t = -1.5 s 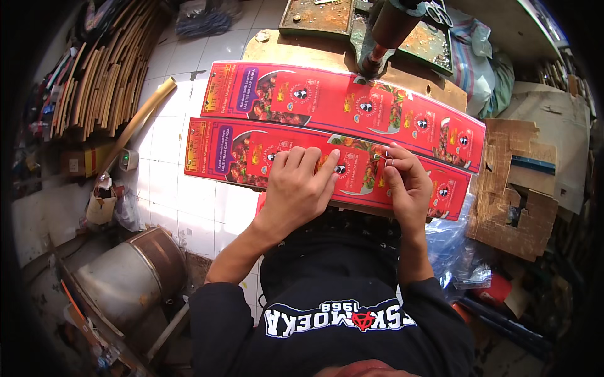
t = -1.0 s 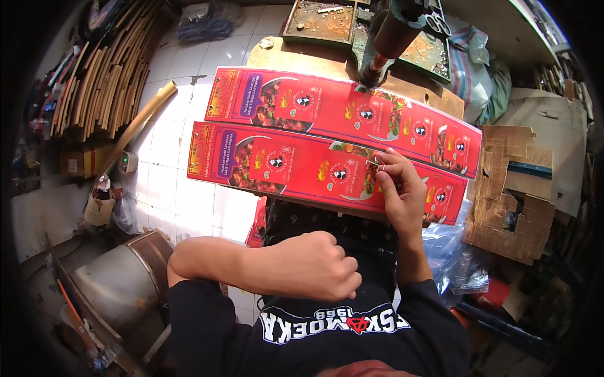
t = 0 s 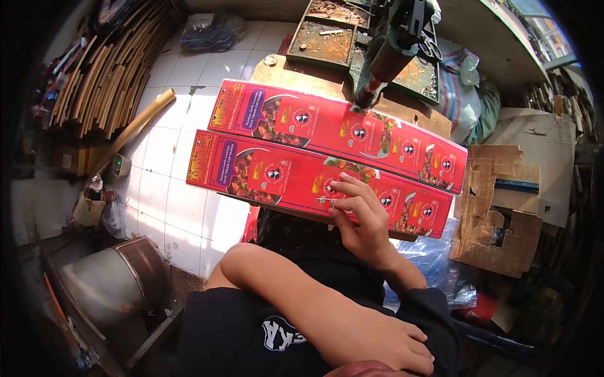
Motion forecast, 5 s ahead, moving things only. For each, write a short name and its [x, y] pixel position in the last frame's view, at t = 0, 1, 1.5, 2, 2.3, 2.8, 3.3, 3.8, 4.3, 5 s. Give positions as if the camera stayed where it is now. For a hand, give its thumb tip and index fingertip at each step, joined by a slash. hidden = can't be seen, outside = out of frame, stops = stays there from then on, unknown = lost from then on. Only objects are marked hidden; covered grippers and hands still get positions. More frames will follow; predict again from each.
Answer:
red printed display strip: [323, 183] [323, 183] [330, 190] [333, 194] [347, 195] [348, 204] [353, 220] [349, 217] [348, 217] [351, 220]
small metal hook: [326, 200] [441, 213] [438, 216] hidden hidden hidden [359, 181] [350, 165] stops
left hand: [398, 373]/[419, 361] [184, 155]/[172, 142] [189, 162]/[181, 152] [171, 174]/[172, 163] [218, 177]/[214, 141] [249, 164]/[256, 142] [321, 181]/[335, 160] stops
right hand: [333, 210]/[338, 205] [439, 213]/[442, 212] [438, 216]/[439, 216] [455, 222]/[455, 219] [472, 241]/[470, 239] [476, 230]/[476, 226] [361, 190]/[368, 186] [352, 173]/[359, 169] stops

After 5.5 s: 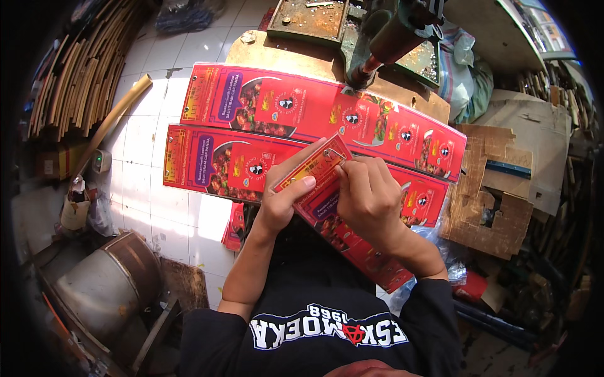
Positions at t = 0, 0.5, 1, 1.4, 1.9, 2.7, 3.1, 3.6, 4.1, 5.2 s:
red printed display strip: [345, 221] [347, 223] [348, 225] [344, 223] [341, 220] [340, 218] [339, 219] [340, 219] [345, 214] [356, 213]
small metal hook: [336, 157] [330, 163] [330, 162] [329, 163] [332, 159] [333, 163] [342, 164] [353, 165] [358, 190] [351, 185]
left hand: [309, 180]/[321, 140] [307, 180]/[318, 141] [303, 180]/[317, 143] [306, 182]/[319, 144] [307, 182]/[321, 145] [308, 183]/[322, 146] [308, 187]/[321, 146] [303, 181]/[322, 152] [303, 174]/[312, 158] [317, 187]/[319, 159]
right hand: [346, 172]/[347, 168] [339, 181]/[340, 174] [339, 173]/[344, 176] [336, 184]/[340, 179] [353, 173]/[346, 147] [346, 171]/[338, 153] [348, 181]/[335, 153] [356, 172]/[358, 160] [350, 199]/[348, 182] [349, 187]/[354, 175]

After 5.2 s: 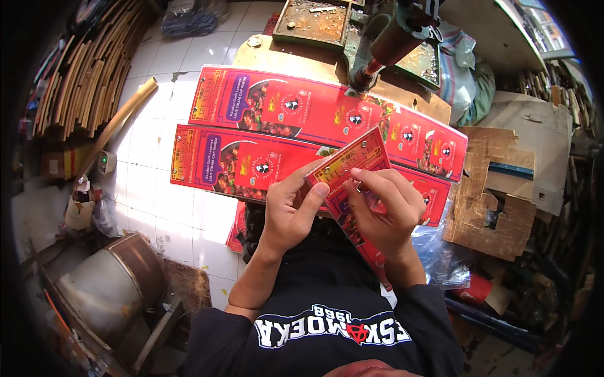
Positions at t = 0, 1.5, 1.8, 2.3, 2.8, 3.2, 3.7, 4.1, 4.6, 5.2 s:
red printed display strip: [361, 209] [357, 209] [356, 204] [355, 204] [355, 205] [350, 208] [340, 217] [341, 211] stops
small metal hook: [356, 182] [362, 179] [380, 171] [377, 174] [381, 172] [376, 176] [361, 187] [363, 181] [355, 181] [344, 168]
left hand: [322, 184]/[324, 158] [318, 182]/[321, 161] [305, 173]/[309, 157] [303, 173]/[302, 155] [286, 179]/[304, 163] [297, 191]/[298, 173] [277, 180]/[279, 176] [263, 196]/[293, 146] [310, 204]/[313, 162] [292, 211]/[315, 158]
right hand: [354, 184]/[358, 171] [358, 180]/[363, 165] [371, 180]/[376, 166] [369, 183]/[371, 170] [372, 185]/[375, 170] [368, 188]/[370, 173] [357, 199]/[358, 183] [356, 194]/[358, 179] [349, 189]/[354, 175] [340, 180]/[342, 164]

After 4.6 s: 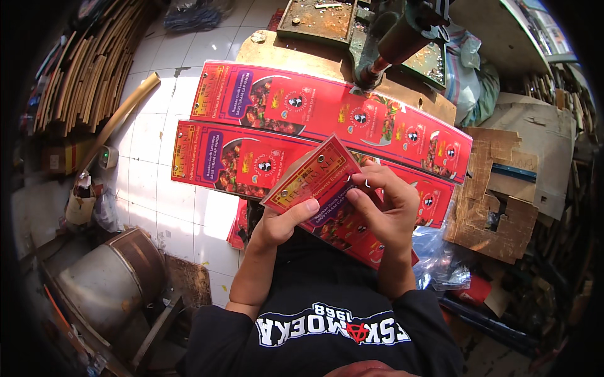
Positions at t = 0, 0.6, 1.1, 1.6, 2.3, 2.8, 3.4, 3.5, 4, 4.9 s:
red printed display strip: [340, 211] [339, 212] [341, 219] [338, 227] [331, 230] [328, 233] [345, 216] [346, 214] [352, 215] [349, 219]
small metal hook: [358, 181] [347, 167] [346, 172] [337, 181] [329, 189] [326, 191] [363, 170] [368, 170] [368, 180] [344, 187]
left hand: [312, 204]/[315, 160] [294, 210]/[318, 157] [262, 165]/[280, 163] [313, 202]/[309, 171] [315, 200]/[300, 183] [293, 183]/[298, 185] [237, 217]/[280, 148] [287, 243]/[320, 157] [328, 216]/[337, 169] [323, 222]/[326, 164]
right hand: [352, 189]/[357, 175] [343, 179]/[345, 164] [344, 185]/[343, 169] [335, 195]/[335, 179] [327, 203]/[327, 188] [324, 205]/[324, 190] [355, 182]/[359, 165] [358, 181]/[363, 165] [364, 181]/[368, 167] [365, 207]/[356, 172]

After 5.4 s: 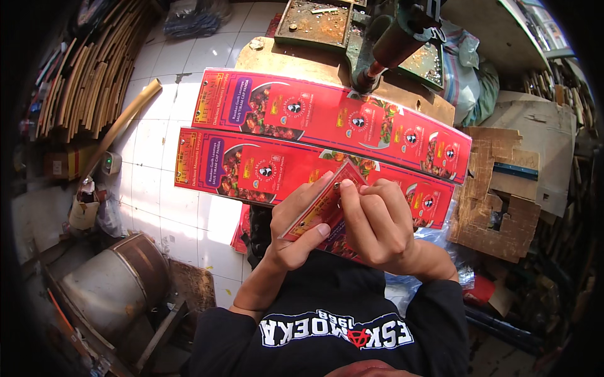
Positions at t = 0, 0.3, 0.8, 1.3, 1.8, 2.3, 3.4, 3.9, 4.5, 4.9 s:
red printed display strip: [347, 224] [343, 227] [343, 223] [343, 224] [340, 227] [340, 221] [341, 224] [342, 226] [339, 228] [334, 231]
small metal hook: [344, 188] [345, 187] [346, 185] [339, 189] [353, 180] [366, 172] [357, 188] [356, 192] [352, 197] [345, 200]
left hand: [324, 228]/[326, 173] [324, 230]/[327, 174] [313, 222]/[320, 165] [314, 221]/[320, 163] [312, 227]/[316, 169] [306, 217]/[314, 164] [268, 179]/[317, 158] [322, 194]/[318, 172] [332, 193]/[311, 178] [277, 171]/[266, 171]
right hand: [362, 216]/[351, 182] [363, 216]/[347, 186] [354, 184]/[350, 168] [358, 192]/[349, 171] [362, 206]/[342, 179] [356, 180]/[360, 162] [352, 200]/[352, 184] [353, 201]/[351, 186] [349, 206]/[348, 191] [344, 208]/[342, 193]

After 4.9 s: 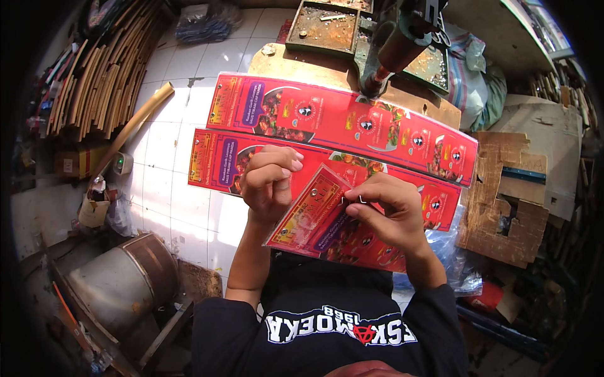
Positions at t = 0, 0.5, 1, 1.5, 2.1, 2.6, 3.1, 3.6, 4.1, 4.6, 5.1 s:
red printed display strip: [342, 229] [344, 222] [343, 220] [356, 208] [351, 207] [351, 206] [356, 202] [358, 205] [355, 205] [356, 207] [345, 194]
small metal hook: [352, 199] [356, 193] [355, 190] [376, 170] [369, 173] [370, 171] [374, 165] [381, 169] [376, 171] [375, 172] [352, 242]
left hand: [287, 170]/[276, 170] [212, 137]/[221, 131] [205, 139]/[215, 122] [249, 190]/[295, 130] [311, 191]/[308, 143] [300, 184]/[300, 141] [198, 162]/[185, 146] [329, 189]/[322, 150] [316, 177]/[315, 137] [318, 173]/[315, 147] [306, 168]/[290, 140]
right hand: [351, 207]/[350, 193] [353, 202]/[351, 187] [353, 200]/[352, 185] [370, 181]/[372, 163] [363, 182]/[367, 166] [364, 180]/[367, 164] [369, 175]/[372, 158] [371, 179]/[376, 161] [369, 180]/[373, 164] [370, 182]/[372, 164] [353, 247]/[353, 232]

